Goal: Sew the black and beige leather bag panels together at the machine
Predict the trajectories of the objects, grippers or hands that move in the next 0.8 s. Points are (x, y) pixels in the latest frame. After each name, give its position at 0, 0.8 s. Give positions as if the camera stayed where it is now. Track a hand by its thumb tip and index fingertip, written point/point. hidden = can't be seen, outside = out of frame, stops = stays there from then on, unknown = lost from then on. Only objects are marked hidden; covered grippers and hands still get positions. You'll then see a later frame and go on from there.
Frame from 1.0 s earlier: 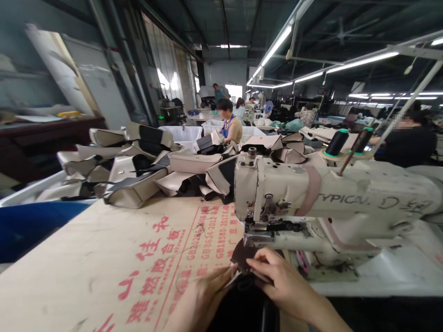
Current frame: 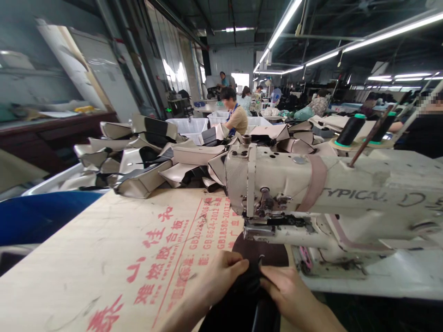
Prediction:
black and beige leather bag: (244, 302) (252, 312)
left hand: (250, 261)/(237, 278) (235, 292)/(249, 271)
right hand: (262, 280)/(257, 282) (266, 276)/(256, 273)

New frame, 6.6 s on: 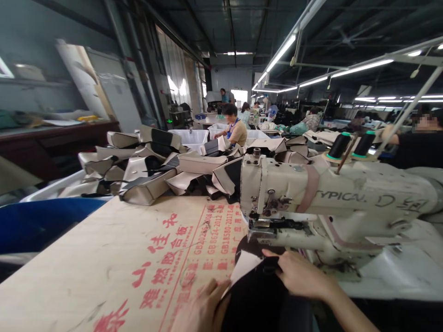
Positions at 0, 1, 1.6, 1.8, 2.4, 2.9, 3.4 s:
black and beige leather bag: (256, 295) (264, 282) (265, 283) (265, 282) (262, 280) (258, 283) (260, 284)
left hand: (231, 291)/(237, 275) (236, 278)/(259, 262) (250, 275)/(258, 269) (251, 273)/(255, 271) (258, 250)/(248, 264) (260, 247)/(253, 261) (248, 267)/(263, 260)
right hand: (280, 270)/(263, 259) (274, 270)/(257, 264) (274, 274)/(260, 265) (275, 270)/(260, 262) (271, 262)/(268, 270) (271, 261)/(262, 258) (271, 260)/(262, 256)

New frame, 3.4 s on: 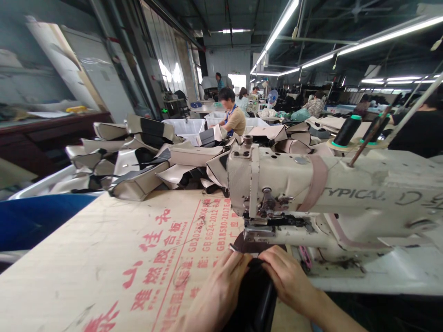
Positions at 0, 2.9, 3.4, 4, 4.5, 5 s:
black and beige leather bag: (253, 297) (218, 279) stops
left hand: (241, 277)/(258, 268) (250, 226)/(235, 223) (240, 224)/(231, 230) (241, 224)/(233, 228) (241, 223)/(237, 226) (241, 222)/(237, 223)

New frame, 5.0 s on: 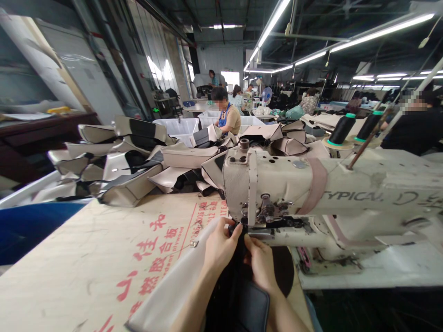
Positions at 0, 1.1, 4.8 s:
right hand: (246, 233)/(239, 246) (382, 267)/(382, 248) unknown

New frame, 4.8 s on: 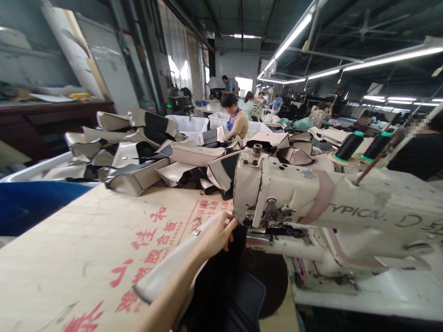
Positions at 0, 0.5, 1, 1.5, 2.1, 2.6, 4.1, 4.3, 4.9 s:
black and beige leather bag: (218, 281) (215, 272) (183, 284) (185, 294) (187, 282) (146, 274) outside outside (235, 300)
left hand: (237, 223)/(235, 225) (239, 241)/(242, 221) (184, 278)/(192, 268) (192, 273)/(197, 267) (191, 246)/(193, 244) (153, 241)/(162, 235) unknown

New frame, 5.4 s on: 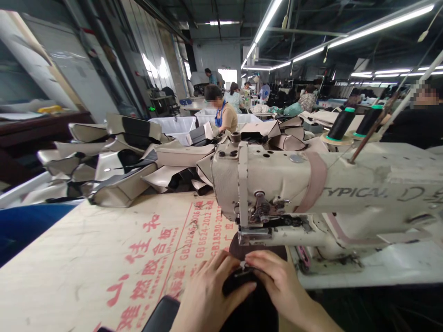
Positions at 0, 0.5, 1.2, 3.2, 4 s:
black and beige leather bag: (239, 309) (236, 312) (233, 309) outside (198, 269)
left hand: (250, 287)/(244, 270) (240, 279)/(245, 277) (242, 256)/(229, 274) (222, 298)/(223, 303) unknown
right hand: (258, 271)/(245, 262) (248, 280)/(243, 272) (247, 281)/(258, 288) (248, 277)/(251, 282) (238, 243)/(229, 253)

